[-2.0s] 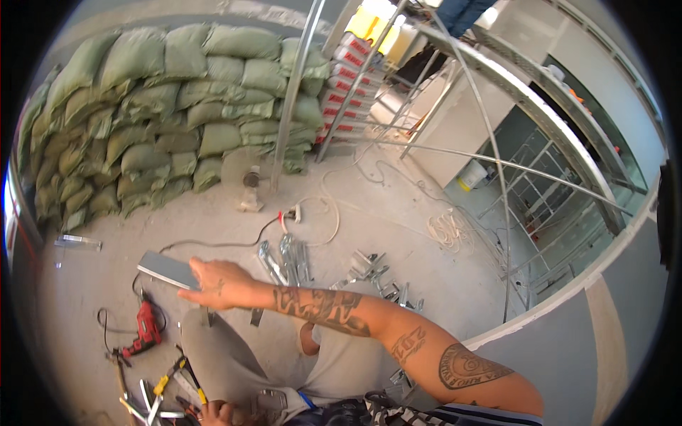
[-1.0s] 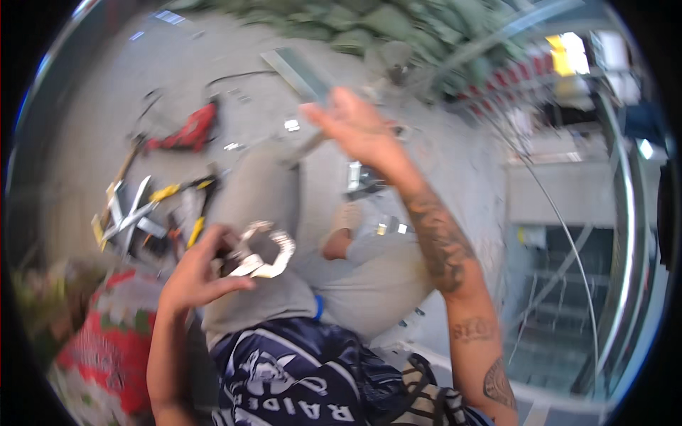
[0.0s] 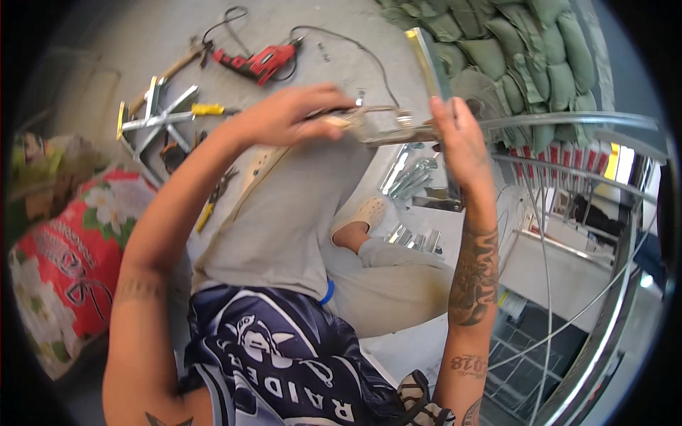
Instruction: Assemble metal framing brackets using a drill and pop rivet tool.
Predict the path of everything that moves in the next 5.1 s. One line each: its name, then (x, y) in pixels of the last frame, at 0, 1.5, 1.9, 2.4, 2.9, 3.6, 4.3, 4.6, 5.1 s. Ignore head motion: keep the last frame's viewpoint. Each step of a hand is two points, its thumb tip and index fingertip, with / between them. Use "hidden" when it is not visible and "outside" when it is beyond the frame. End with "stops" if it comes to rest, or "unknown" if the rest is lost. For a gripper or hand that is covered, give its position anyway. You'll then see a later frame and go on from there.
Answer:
F-shaped metal framing bracket: (437, 91) (425, 98) (421, 95) (420, 96) (419, 94) (454, 131) (337, 157) (331, 152) (336, 156)
locking C-clamp pliers: (368, 122) (394, 123) (394, 123) (395, 123) (392, 119) (431, 144) (331, 185) (325, 181) (333, 183)
left hand: (335, 139)/(352, 106) (376, 129)/(387, 115) (375, 129)/(387, 114) (374, 128)/(370, 111) (372, 124)/(360, 105) (425, 164)/(384, 153) (237, 16)/(236, 20) (232, 89)/(241, 62) (233, 85)/(261, 53)
right hand: (431, 99)/(439, 121) (429, 82)/(435, 113) (426, 79)/(432, 113) (426, 80)/(433, 114) (423, 78)/(436, 113) (402, 191)/(426, 170) (333, 176)/(337, 169) (334, 172)/(333, 162) (340, 177)/(342, 166)

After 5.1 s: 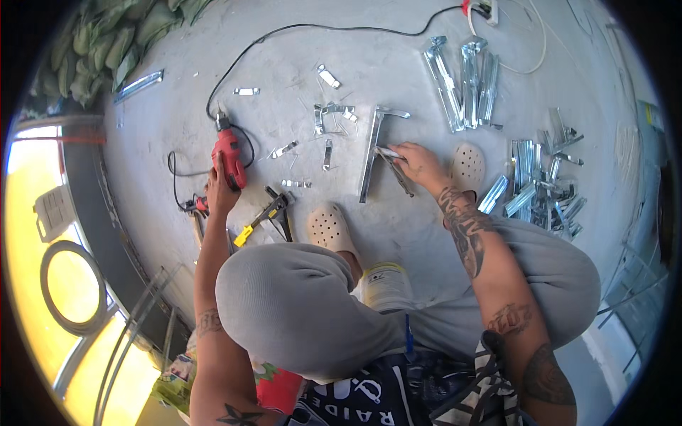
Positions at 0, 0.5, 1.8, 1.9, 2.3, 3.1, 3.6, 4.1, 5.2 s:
locking C-clamp pliers: (397, 174) (399, 174) (376, 157) (375, 156) (373, 159) (374, 158) (372, 158) (377, 158) (393, 166)
red corded drill: (228, 155) (258, 163) (386, 172) (393, 172) (411, 174) (427, 163) (433, 162) (432, 160) (244, 153)
left hand: (237, 189)/(217, 154) (233, 204)/(228, 146) (331, 202)/(338, 150) (336, 203)/(344, 150) (347, 210)/(356, 158) (354, 200)/(355, 148) (356, 195)/(353, 147) (352, 193)/(348, 144) (224, 171)/(246, 148)
right hand: (398, 161)/(389, 146) (393, 157)/(389, 155) (385, 153)/(385, 154) (386, 152)/(385, 153) (382, 156)/(382, 156) (380, 159)/(382, 158) (382, 154)/(381, 155) (387, 151)/(385, 154) (400, 146)/(399, 140)

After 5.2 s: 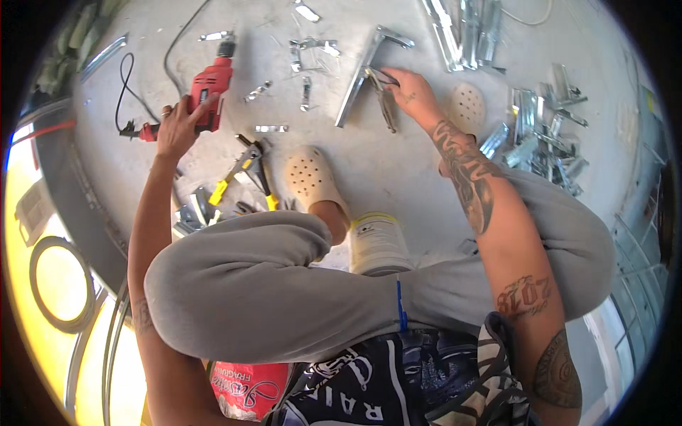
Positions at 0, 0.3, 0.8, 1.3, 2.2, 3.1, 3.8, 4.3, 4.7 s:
yellow-handled pop rivet tool: (247, 168) (247, 168) (255, 158) (183, 167) (207, 280) (40, 241) (140, 228) (240, 329) (238, 326)
small pop rivet: hidden hidden hidden hidden hidden (302, 46) outside (627, 168) (531, 104)
left hand: (193, 122)/(216, 92) (203, 126)/(212, 94) (247, 171)/(237, 161) (179, 170)/(177, 145) (242, 205)/(197, 164) (110, 234)/(65, 220) (205, 204)/(157, 153) (284, 236)/(230, 175) (279, 231)/(226, 176)
right hand: (392, 83)/(391, 77) (397, 178)/(400, 174) (396, 193)/(402, 191) (396, 177)/(401, 176) (482, 42)/(462, 52) (303, 53)/(308, 48) outside unknown

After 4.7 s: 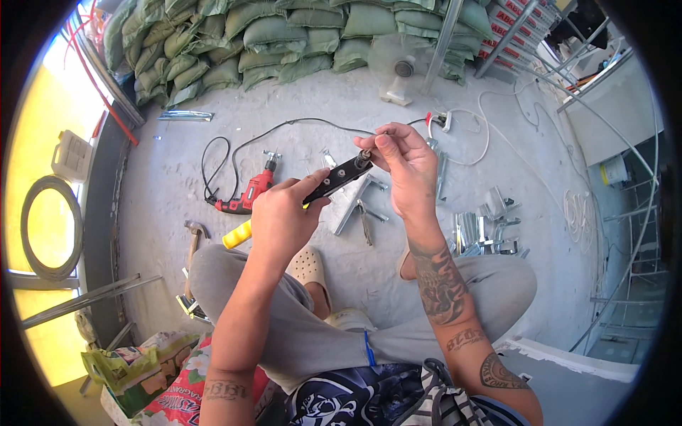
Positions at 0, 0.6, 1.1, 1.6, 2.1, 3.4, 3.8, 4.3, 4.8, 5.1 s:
yellow-handled pop rivet tool: (325, 186) (341, 181) (340, 176) (335, 217) (345, 222) (349, 221) (342, 223) stops
small pop rivet: (373, 147) (333, 119) hidden hidden hidden hidden hidden hidden hidden hidden
left hand: (326, 201)/(325, 170) (331, 197)/(313, 181) (338, 233)/(317, 184) (331, 239)/(341, 248) (342, 237)/(342, 243) (348, 232)/(345, 241) (348, 242)/(339, 244) (346, 235)/(341, 236) (342, 242)/(330, 238) (342, 236)/(342, 241)
right hand: (378, 137)/(376, 129) (358, 196)/(319, 159) (339, 160)/(341, 158) (330, 217)/(339, 212) (338, 213)/(340, 214) (351, 215)/(337, 224) (357, 211)/(337, 217) (345, 211)/(333, 218) stops

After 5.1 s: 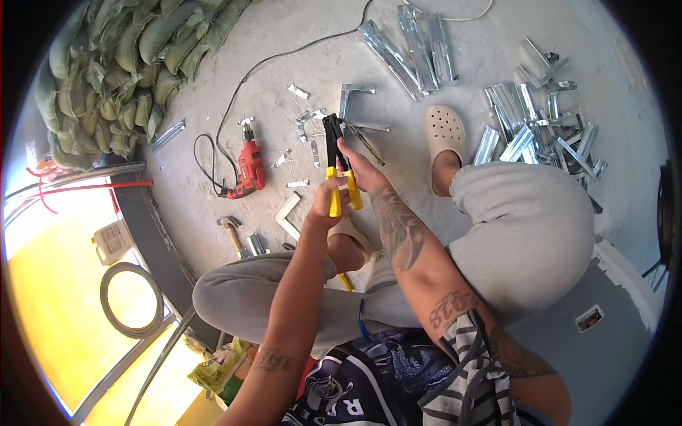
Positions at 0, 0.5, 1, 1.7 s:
yellow-handled pop rivet tool: (338, 157) (343, 151) (288, 148) (292, 151)
left hand: (342, 178)/(352, 177) (353, 174)/(360, 181) (269, 174)/(281, 176) (321, 176)/(311, 176)
right hand: (340, 143)/(333, 154) (333, 158)/(336, 159) (301, 146)/(299, 152) (388, 155)/(396, 153)

